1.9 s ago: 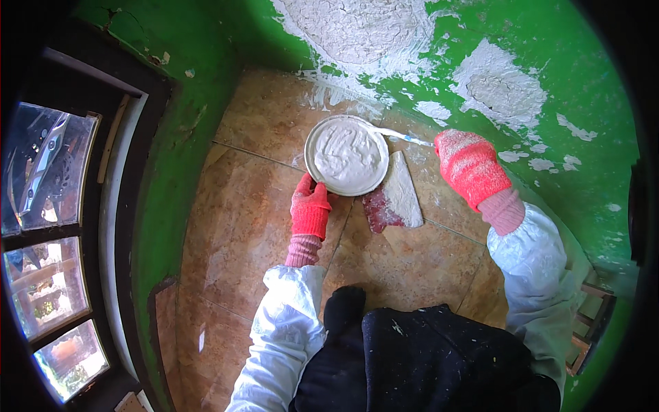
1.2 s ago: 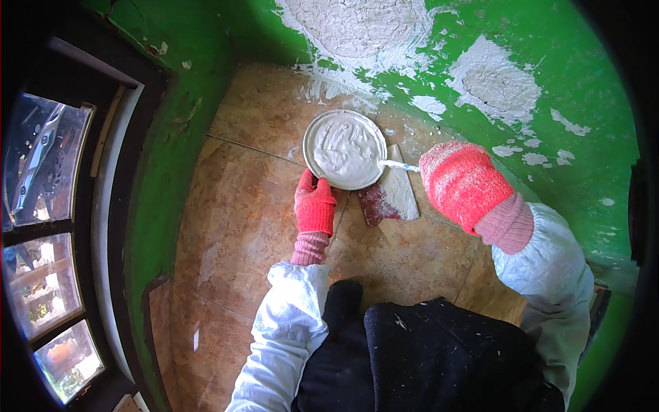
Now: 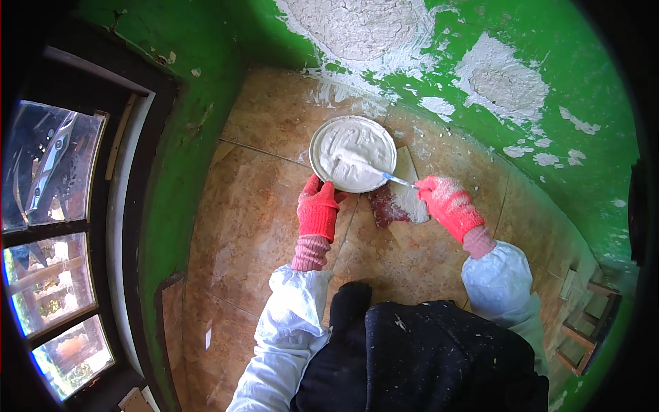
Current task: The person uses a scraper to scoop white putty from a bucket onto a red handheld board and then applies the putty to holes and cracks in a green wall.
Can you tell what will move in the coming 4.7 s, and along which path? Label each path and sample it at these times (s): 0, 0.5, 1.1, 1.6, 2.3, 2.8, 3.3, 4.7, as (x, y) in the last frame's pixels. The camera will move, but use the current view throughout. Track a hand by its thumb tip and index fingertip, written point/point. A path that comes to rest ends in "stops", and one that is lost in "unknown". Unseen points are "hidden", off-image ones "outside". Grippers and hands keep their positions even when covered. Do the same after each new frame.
white putty bucket: (352, 153) (353, 154) (352, 152) (352, 151) (353, 143) (344, 143) stops
thin blue and white stirring stick: (383, 174) (379, 184) (368, 173) (395, 163) (395, 158) (375, 152) (370, 138) (398, 131)
left hand: (329, 183)/(329, 171) (330, 182)/(329, 171) (330, 180)/(328, 168) (331, 180)/(329, 168) (335, 175)/(334, 166) (322, 171)/(320, 159) (317, 170)/(318, 156) (310, 160)/(309, 149)
right hand: (422, 196)/(419, 194) (419, 203)/(417, 197) (410, 194)/(408, 189) (427, 196)/(426, 193) (426, 195)/(423, 190) (416, 170)/(411, 165) (410, 158)/(405, 153) (450, 151)/(443, 146)

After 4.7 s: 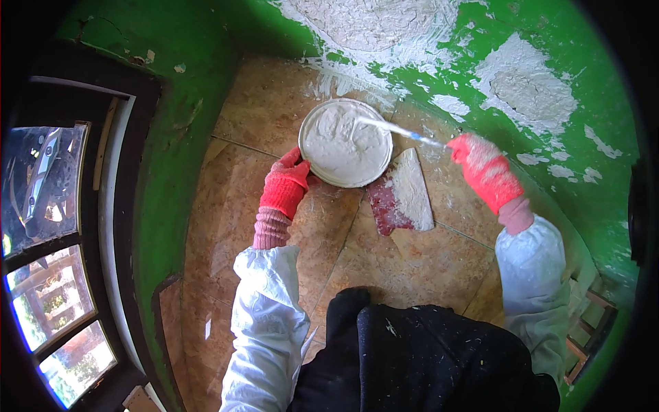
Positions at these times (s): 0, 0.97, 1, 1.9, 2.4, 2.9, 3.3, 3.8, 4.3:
thin blue and white stirring stick: (406, 133) (376, 153) (380, 155) (375, 148) (391, 157) (398, 140) (401, 135) stops
red putty scraper board: (399, 197) (399, 197) (399, 197) (399, 197) (399, 197) (399, 197) (399, 197) (399, 197) (423, 202)
left hand: (309, 159)/(308, 147) (314, 165)/(317, 151) (314, 164)/(316, 150) (314, 167)/(315, 153) (318, 167)/(318, 153) (319, 164)/(320, 153) (319, 167)/(317, 155) (351, 204)/(340, 193) (412, 229)/(412, 225)
right hand: (461, 157)/(454, 151) (424, 180)/(421, 176) (427, 180)/(424, 175) (424, 175)/(419, 169) (437, 179)/(433, 173) (439, 160)/(432, 152) (427, 204)/(435, 189) (393, 246)/(410, 225) (428, 236)/(422, 233)

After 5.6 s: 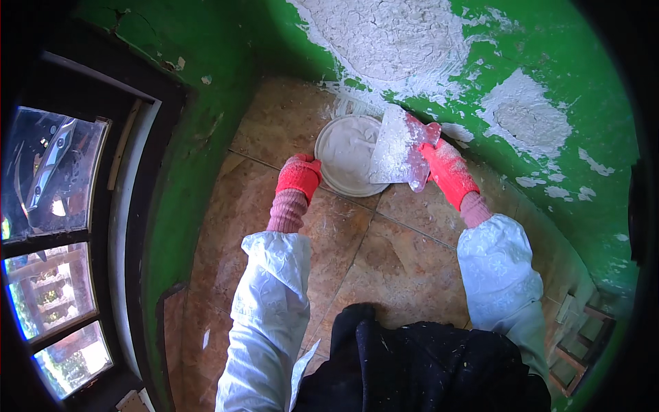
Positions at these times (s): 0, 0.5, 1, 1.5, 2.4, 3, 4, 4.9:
white putty bucket: (352, 156) (355, 161) (352, 165) (359, 164) (359, 164) (355, 160) (420, 176) (440, 178)
red putty scraper board: (402, 150) (396, 148) (397, 162) (408, 176) (399, 176) (415, 183) (537, 148) (531, 149)
left hand: (320, 162)/(312, 161) (323, 171)/(320, 171) (320, 184)/(317, 182) (390, 207)/(391, 211) (380, 204)/(383, 214) (330, 181)/(323, 172) (389, 196)/(378, 181) (408, 198)/(400, 183)
right hand: (423, 146)/(421, 147) (418, 149)/(413, 148) (419, 168)/(411, 167) (420, 200)/(411, 192) (414, 205)/(400, 194) (422, 210)/(408, 194) (544, 176)/(547, 169) (541, 174)/(545, 173)

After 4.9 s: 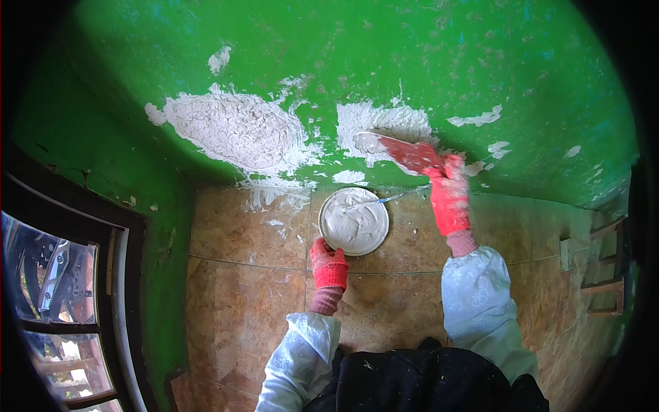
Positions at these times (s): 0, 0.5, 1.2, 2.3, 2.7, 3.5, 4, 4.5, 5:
red putty scraper board: (408, 153) (428, 142) (407, 156) (391, 228) (384, 242) (408, 236) (392, 224) (376, 230) (381, 230)
left hand: (338, 249)/(327, 240) (340, 249)/(328, 239) (342, 250)/(330, 239) (344, 260)/(333, 254) (362, 271)/(374, 274) (397, 273)/(402, 276) (319, 237)/(319, 235) (369, 261)/(368, 262) (374, 256)/(375, 256)
right hand: (434, 167)/(437, 164) (448, 161)/(452, 157) (430, 169)/(433, 165) (412, 220)/(413, 216) (408, 256)/(397, 246) (418, 253)/(415, 253) (398, 239)/(399, 236) (390, 250)/(386, 248) (406, 269)/(416, 250)

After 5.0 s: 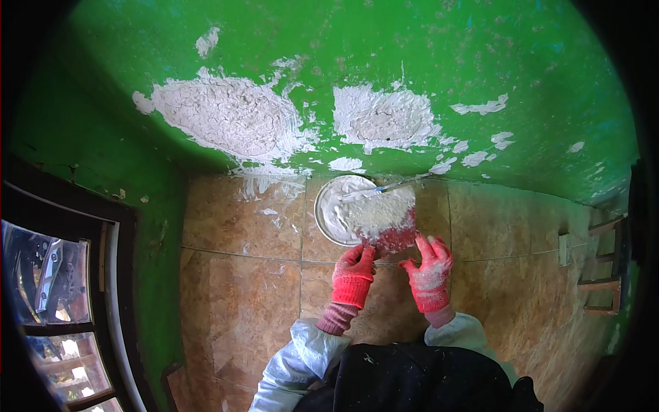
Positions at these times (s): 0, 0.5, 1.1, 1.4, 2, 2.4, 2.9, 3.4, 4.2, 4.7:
white putty bucket: (344, 210) (344, 210) (344, 210) (349, 211) (350, 221) (348, 227) (348, 233) stops
red putty scraper board: (380, 219) (401, 170) (393, 151) (402, 146) (409, 141) (396, 172) (389, 194) stops
left hand: (372, 246)/(374, 246) (406, 202)/(405, 204) (359, 229)/(352, 226) (326, 234)/(313, 228) (324, 241)/(317, 237) (323, 247)/(316, 243) (321, 256)/(316, 252) stops
right hand: (406, 260)/(416, 240) (433, 198)/(423, 179) (436, 158)/(430, 145) (437, 155)/(433, 143) (436, 151)/(433, 141) (428, 190)/(414, 173) (404, 211)/(390, 199) (396, 212)/(383, 200) (393, 212)/(385, 202) (391, 208)/(384, 198)

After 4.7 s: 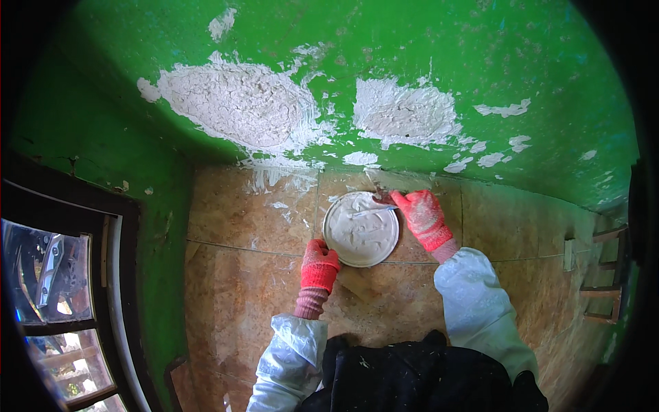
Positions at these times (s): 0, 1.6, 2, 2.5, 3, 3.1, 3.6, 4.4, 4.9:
white putty bucket: (360, 229) (367, 218) (367, 216) (375, 210) stops
red putty scraper board: (397, 187) (442, 137) (445, 138) (449, 135) (435, 138) (431, 133) (439, 121) (445, 141) (442, 138)
left hand: (333, 251)/(327, 247) (338, 239)/(333, 234) (340, 237)/(333, 231) (347, 234)/(338, 227) (340, 233)/(333, 226) (339, 232)/(333, 225) (341, 232)/(334, 226) stops
right hand: (403, 205)/(396, 195) (461, 138)/(461, 126) (467, 138)/(468, 126) (467, 141)/(467, 129) (460, 143)/(463, 134) (456, 140)/(459, 131) (467, 135)/(470, 127) (458, 182)/(441, 169) (435, 164)/(420, 148)

